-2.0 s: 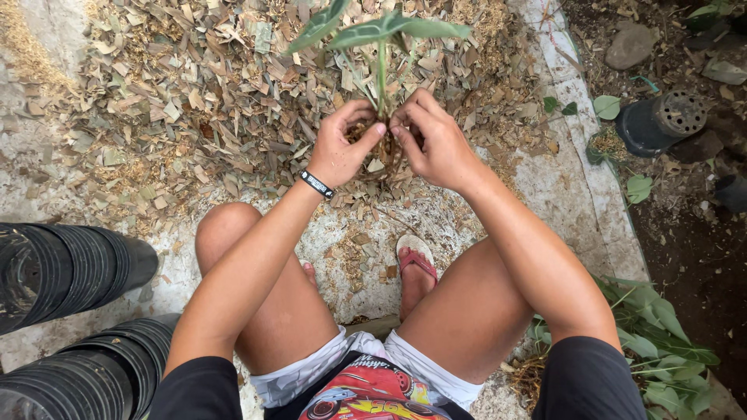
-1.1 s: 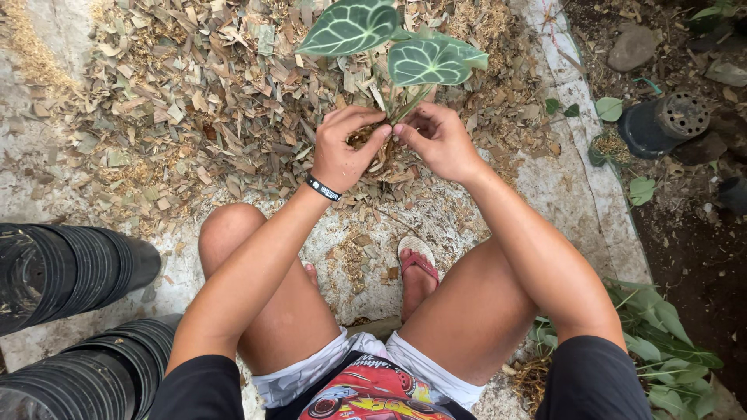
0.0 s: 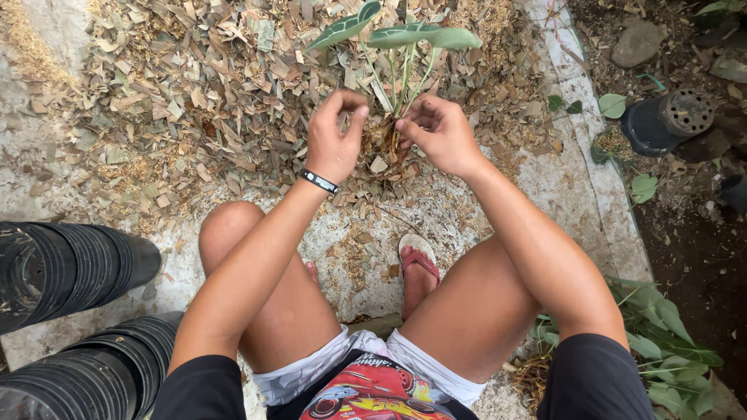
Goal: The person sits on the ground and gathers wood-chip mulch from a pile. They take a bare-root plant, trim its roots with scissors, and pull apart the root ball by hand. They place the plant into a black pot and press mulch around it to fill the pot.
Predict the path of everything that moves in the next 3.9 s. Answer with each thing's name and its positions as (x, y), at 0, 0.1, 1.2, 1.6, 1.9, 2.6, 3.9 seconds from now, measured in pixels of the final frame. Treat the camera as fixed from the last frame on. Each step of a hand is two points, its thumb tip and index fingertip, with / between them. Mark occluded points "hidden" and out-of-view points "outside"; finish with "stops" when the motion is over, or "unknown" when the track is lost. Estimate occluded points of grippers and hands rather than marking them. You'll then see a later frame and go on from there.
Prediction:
bare-root plant with white-veined heart-shaped leaves: (399, 84) (403, 84) (394, 83) (374, 89) (357, 81) (352, 72) (373, 105)
left hand: (366, 107)/(362, 110) (373, 115)/(370, 109) (371, 111)/(370, 112) (386, 131)/(385, 124) (378, 117)/(373, 116) (382, 116)/(376, 110) (394, 152)/(393, 124)
right hand: (400, 125)/(405, 120) (400, 124)/(405, 120) (392, 135)/(393, 125) (393, 141)/(391, 124) (400, 139)/(396, 123) (411, 148)/(425, 154) (424, 127)/(429, 141)

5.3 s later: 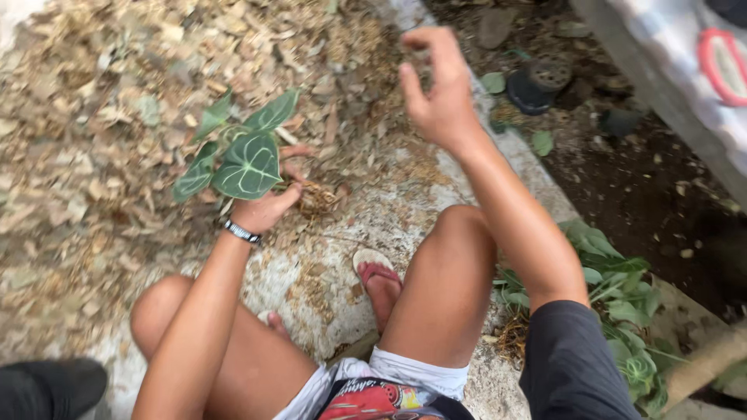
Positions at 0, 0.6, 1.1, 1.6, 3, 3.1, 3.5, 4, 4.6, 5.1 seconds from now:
bare-root plant with white-veined heart-shaped leaves: (249, 152) (256, 166) (248, 167) (241, 166) (253, 171) (240, 172) (243, 166) (257, 164) (295, 170) (266, 164)
red-handled scissors: (725, 64) (720, 70) (483, 151) (355, 207) (354, 209) (352, 203) (365, 175) hidden hidden hidden
left hand: (298, 187)/(304, 152) (319, 201)/(309, 146) (309, 186)/(291, 131) (292, 180)/(280, 131) (248, 175)/(265, 166) (247, 170)/(268, 162) (301, 198)/(273, 143) (322, 204)/(296, 138) (334, 218)/(331, 189) (323, 197)/(311, 160)
right hand: (411, 68)/(414, 49) (672, 92)/(679, 57) (509, 166)/(495, 106) (363, 216)/(355, 192) (356, 216)/(349, 197) (357, 213)/(353, 200) (368, 199)/(363, 174) (635, 43)/(638, 32) (328, 176)/(325, 166) (472, 69)/(487, 59)

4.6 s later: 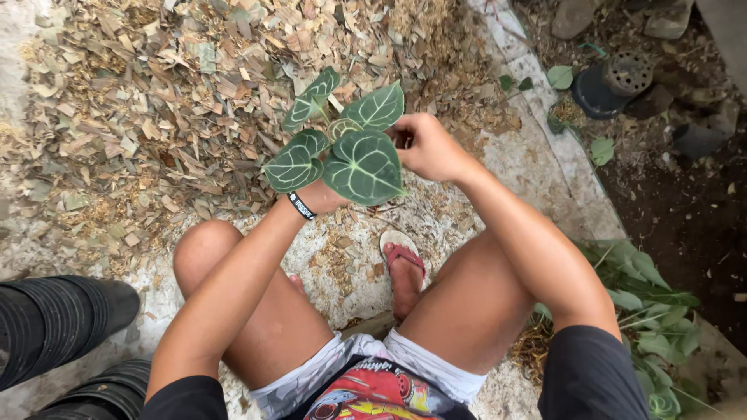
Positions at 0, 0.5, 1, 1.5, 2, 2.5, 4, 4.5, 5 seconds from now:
bare-root plant with white-veined heart-shaped leaves: (344, 138) (317, 127) (318, 113) (311, 103) (299, 95) (301, 103) (312, 105) (306, 104) (304, 106)
left hand: (374, 194)/(376, 163) (369, 170)/(363, 130) (365, 143)/(349, 132) (349, 137)/(337, 123) (337, 127)/(328, 113) (344, 133)/(332, 124) (353, 141)/(338, 131) (348, 138)/(333, 129) (348, 139)/(334, 126)
right hand: (377, 148)/(375, 138) (550, 54)/(571, 44) (371, 162)/(375, 136) (392, 143)/(387, 132) (405, 118)/(405, 101) (366, 142)/(363, 132) (381, 151)/(379, 143) (398, 122)/(410, 127) (375, 149)/(378, 140)

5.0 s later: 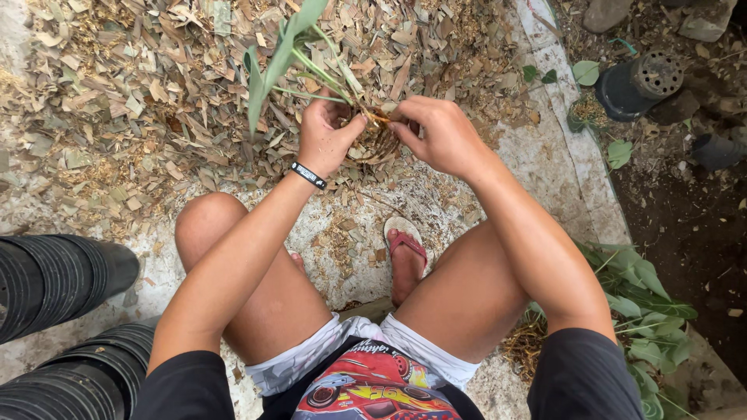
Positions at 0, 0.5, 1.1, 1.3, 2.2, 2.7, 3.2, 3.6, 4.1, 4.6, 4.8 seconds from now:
bare-root plant with white-veined heart-shaped leaves: (323, 79) (312, 109) (304, 100) (300, 99) (309, 102) (279, 93) stops
red-handled scissors: hidden hidden hidden hidden hidden (438, 112) (399, 133) stops
left hand: (365, 119)/(352, 104) (380, 143)/(373, 120) (373, 130)/(370, 122) (372, 128)/(368, 120) (383, 137)/(379, 129) (354, 105)/(349, 94) (348, 105)/(347, 96) (352, 117)/(351, 105) (356, 120)/(353, 107) stops
right hand: (393, 132)/(398, 122) (390, 143)/(397, 136) (429, 98)/(435, 102) (498, 64)/(502, 41) unknown

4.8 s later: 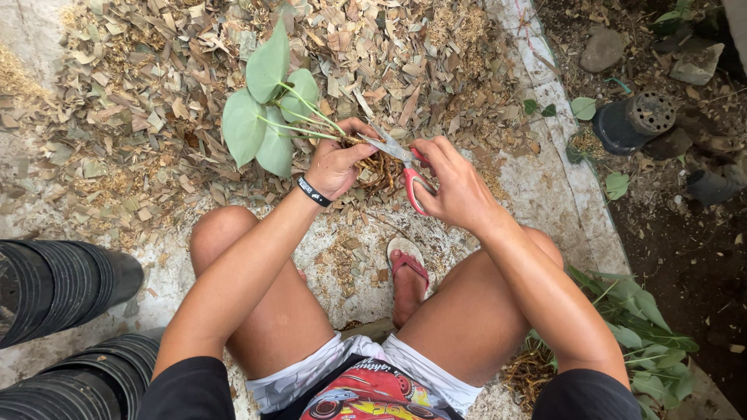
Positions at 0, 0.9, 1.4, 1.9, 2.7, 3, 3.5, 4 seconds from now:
red-handled scissors: (407, 160) (410, 164) (413, 165) (417, 166) (580, 141) (535, 110) hidden hidden
right hand: (412, 179)/(413, 145) (417, 181)/(417, 149) (419, 182)/(417, 149) (423, 182)/(419, 151) (567, 117)/(587, 120) (525, 127)/(552, 103) (715, 128)/(746, 90) (686, 104)/(713, 69)

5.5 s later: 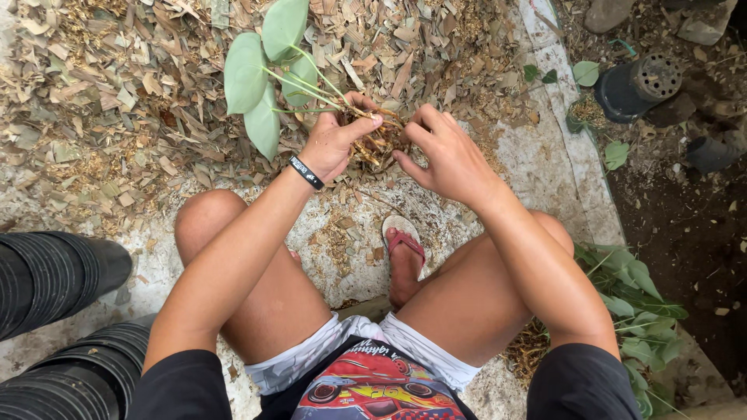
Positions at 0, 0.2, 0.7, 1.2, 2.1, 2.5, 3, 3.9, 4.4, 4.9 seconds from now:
bare-root plant with white-veined heart-shaped leaves: (309, 93) (310, 93) (306, 95) (301, 109) (295, 110) (303, 107) stops
left hand: (375, 121)/(371, 109) (374, 122)/(370, 111) (378, 138)/(375, 102) (391, 150)/(387, 136) (389, 149)/(383, 137) (391, 151)/(385, 139) (391, 154)/(385, 142) (391, 156)/(386, 145) (390, 141)/(384, 130) (381, 130)/(372, 124)
right hand: (398, 161)/(405, 142) (396, 163)/(394, 140) (403, 138)/(405, 133) (402, 141)/(409, 140) (454, 99)/(453, 93) (428, 158)/(419, 154) (407, 156)/(404, 144) (436, 133)/(435, 129) (469, 149)/(468, 111) (397, 163)/(402, 146)

